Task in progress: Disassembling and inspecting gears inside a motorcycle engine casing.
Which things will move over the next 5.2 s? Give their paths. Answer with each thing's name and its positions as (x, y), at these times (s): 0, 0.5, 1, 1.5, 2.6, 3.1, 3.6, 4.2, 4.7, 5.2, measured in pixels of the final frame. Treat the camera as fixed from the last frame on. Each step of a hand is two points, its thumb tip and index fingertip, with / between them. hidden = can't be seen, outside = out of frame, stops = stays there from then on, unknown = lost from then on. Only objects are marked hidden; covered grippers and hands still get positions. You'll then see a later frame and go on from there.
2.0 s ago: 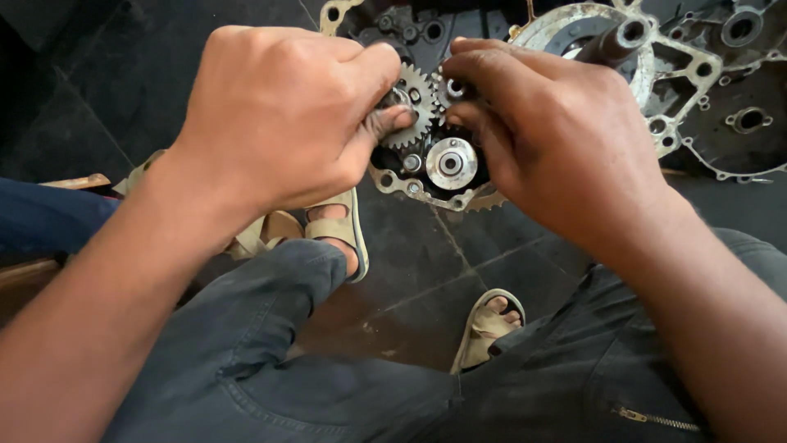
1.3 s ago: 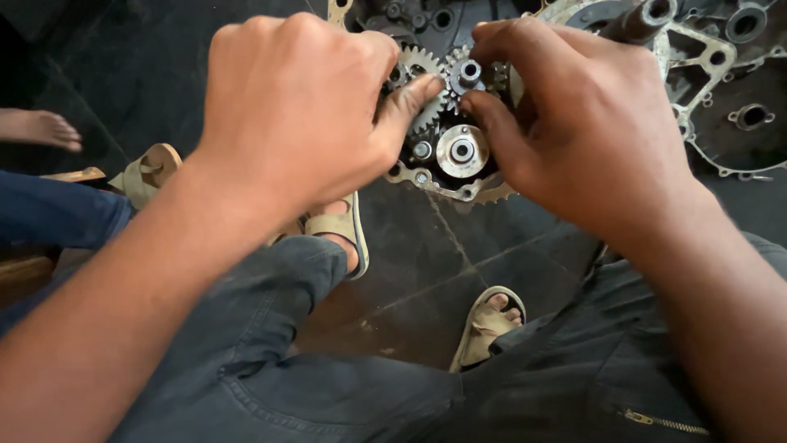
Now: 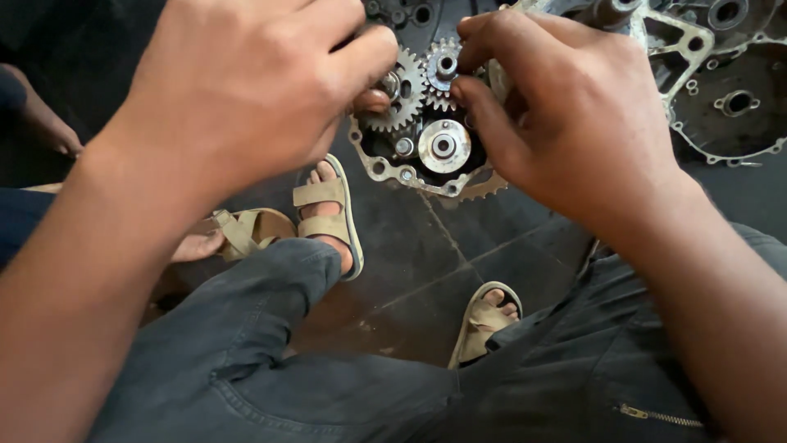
small steel gear on shaft: (445, 70) (444, 68) (444, 69) (447, 73) (436, 72) (434, 74) stops
crankshaft with connecting rod: (590, 17) (590, 17) (590, 17) (590, 17) (590, 17) (546, 56) stops
crankcase half with white label: (728, 74) (728, 74) (728, 74) (728, 74) (728, 74) (728, 74) (728, 74) (728, 74) (728, 74) (736, 35)
left hand: (339, 80)/(344, 62) (389, 94)/(340, 70) (375, 99)/(344, 63) (403, 93)/(351, 71) (403, 94)/(349, 47) (439, 97)/(421, 15) (440, 91)/(428, 21) (437, 90)/(433, 28) (453, 87)/outside (453, 88)/(442, 5)
right hand: (475, 87)/(475, 55) (463, 96)/(474, 77) (466, 94)/(476, 69) (459, 93)/(459, 55) (461, 101)/(462, 34) (558, 104)/outside (547, 114)/outside outside (758, 132)/(751, 136) (746, 150)/(732, 156)

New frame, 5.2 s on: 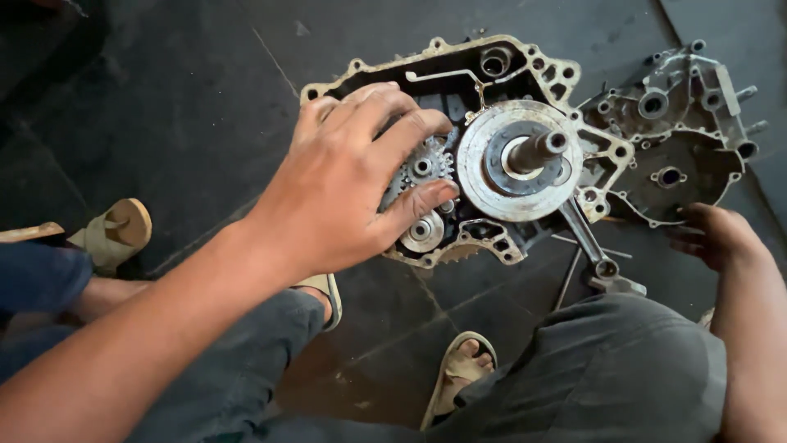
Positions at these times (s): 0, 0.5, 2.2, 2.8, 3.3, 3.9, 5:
small steel gear on shaft: (424, 167) (423, 172) (262, 299) hidden hidden hidden hidden
crankcase half with white label: (670, 141) (677, 142) (626, 162) (407, 61) (363, 37) (380, 54) (357, 52)
left hand: (448, 195)/(438, 124) (445, 192)/(436, 136) (87, 162)/outside outside outside outside unknown
right hand: (688, 206)/(677, 210) (691, 205)/(684, 212) outside (613, 223)/(658, 202) (543, 271)/(585, 272) (499, 279)/(555, 288) (519, 267)/(512, 209)

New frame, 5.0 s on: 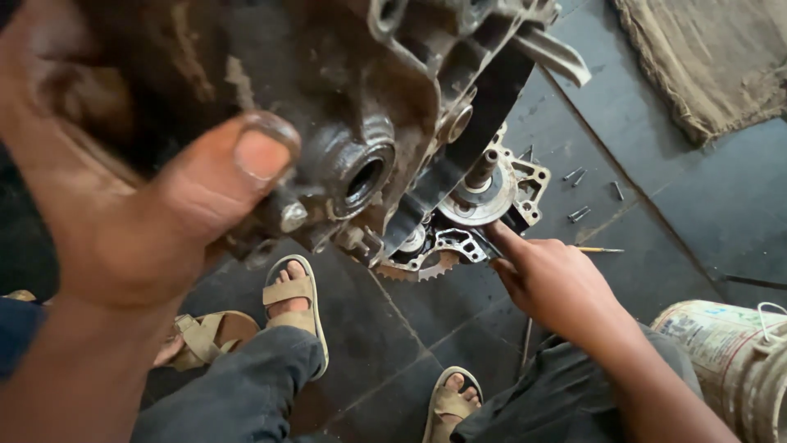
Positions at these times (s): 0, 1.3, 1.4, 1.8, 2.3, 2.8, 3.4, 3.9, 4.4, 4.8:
crankshaft with connecting rod: (478, 190) (478, 182) (479, 183) (480, 185) (479, 182) (474, 182) hidden hidden hidden (530, 169)
crankcase half with white label: (350, 111) (331, 113) (332, 115) (337, 124) (334, 122) (350, 125) (428, 143) (483, 148) (463, 173) (457, 162)
left hand: (250, 167)/(167, 37) (248, 157)/(207, 119) (241, 164)/(213, 131) (264, 167)/(193, 76) (285, 177)/(175, 29) (239, 208)/(275, 176) (260, 401)/(171, 170) (293, 60)/outside (313, 117)/(329, 116) (318, 108)/(342, 125)
right hand: (495, 268)/(485, 223) (515, 268)/(508, 214) (515, 264)/(508, 211) (517, 260)/(515, 213) (516, 259)/(510, 208) (512, 260)/(511, 208) (633, 224)/(633, 101) (664, 179)/(633, 129) (620, 160)/(590, 155) (629, 131)/(580, 131)

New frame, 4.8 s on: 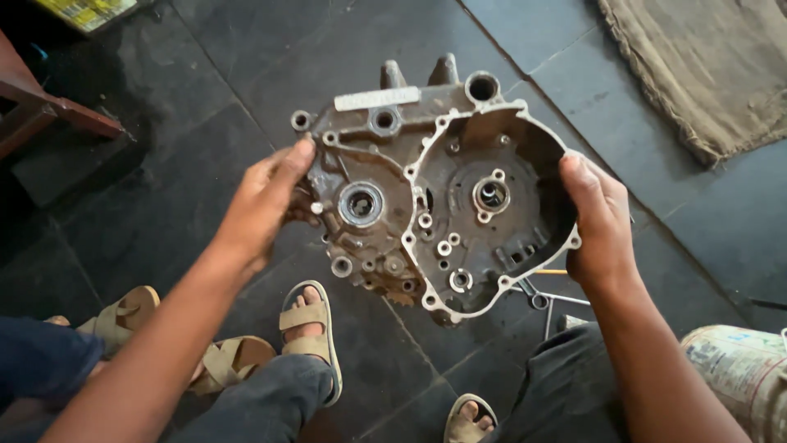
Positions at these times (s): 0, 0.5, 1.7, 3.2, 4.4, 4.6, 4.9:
crankcase half with white label: (428, 191) (424, 194) (439, 199) (441, 207) (431, 210) stops
left hand: (303, 148)/(328, 162) (305, 152)/(332, 167) (317, 183)/(324, 195) (326, 191)/(316, 192) (334, 200)/(315, 149) (335, 200)/(316, 151) (334, 197)/(307, 144)
right hand: (577, 158)/(540, 160) (559, 168)/(529, 167) (563, 166)/(539, 155) (570, 186)/(549, 168) (565, 192)/(536, 145) stops

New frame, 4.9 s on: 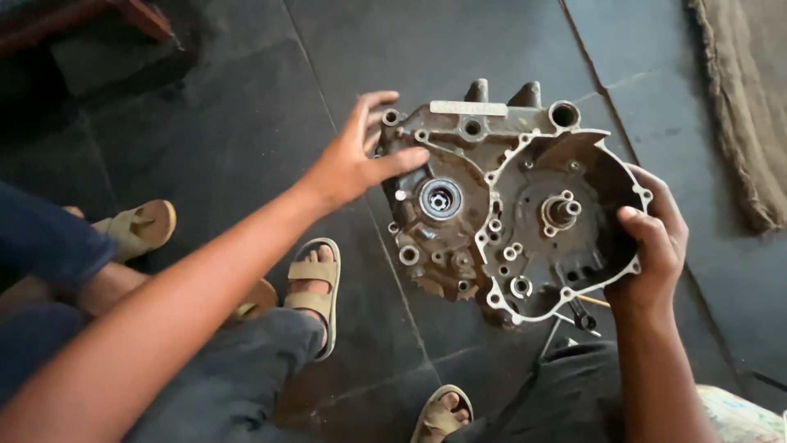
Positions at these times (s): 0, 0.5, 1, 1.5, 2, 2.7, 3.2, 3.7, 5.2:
crankshaft with connecting rod: (563, 212) (566, 198) (566, 193) (569, 188) (566, 186) (570, 193) (571, 192) (576, 195) (561, 211)
crankcase half with white label: (502, 201) (502, 189) (508, 186) (507, 185) (504, 182) (506, 186) (508, 185) (511, 184) (491, 198)
left hand: (420, 157)/(402, 101) (400, 112)/(404, 100) (407, 121)/(412, 102) (400, 129)/(410, 104) (399, 129)/(409, 104) (404, 132)/(415, 103) (404, 133)/(417, 109) (409, 132)/(423, 108) (401, 134)/(413, 110)
right hand: (637, 218)/(621, 176) (627, 225)/(637, 161) (633, 218)/(635, 159) (637, 218)/(640, 155) (629, 217)/(634, 158) (636, 222)/(641, 163) (636, 231)/(643, 172) (642, 230)/(650, 176) (675, 255)/(656, 230)

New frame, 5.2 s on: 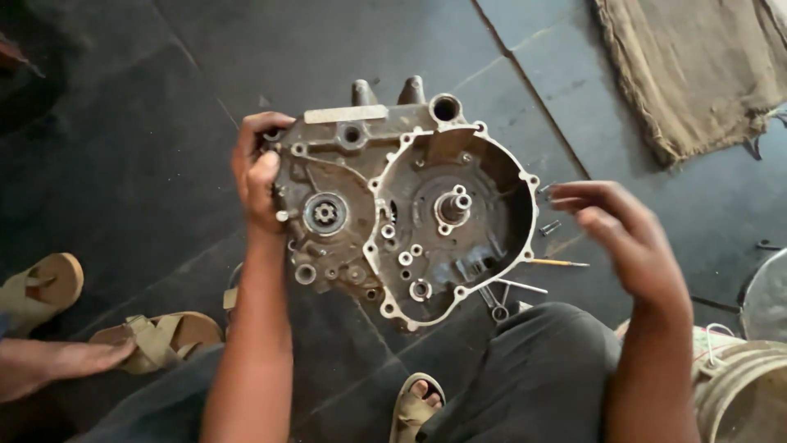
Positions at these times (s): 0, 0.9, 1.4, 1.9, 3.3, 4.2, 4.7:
crankshaft with connecting rod: (455, 207) (462, 207) (457, 198) (453, 200) (440, 229) (448, 223) (450, 217)
metal hammer: hidden (546, 312) (546, 312) (559, 293) (562, 196) (441, 342) (448, 320)
left hand: (272, 162)/(285, 127) (284, 161)/(294, 125) (281, 152)/(295, 117) (276, 141)/(291, 109) (267, 166)/(286, 133) (269, 168)/(287, 132) (264, 165)/(281, 139)
right hand: (572, 220)/(554, 196) (540, 295)/(556, 287) (568, 299)/(583, 292) (553, 328)/(571, 322) (542, 269)/(590, 209) (440, 414)/(462, 372) (442, 394)/(465, 371)

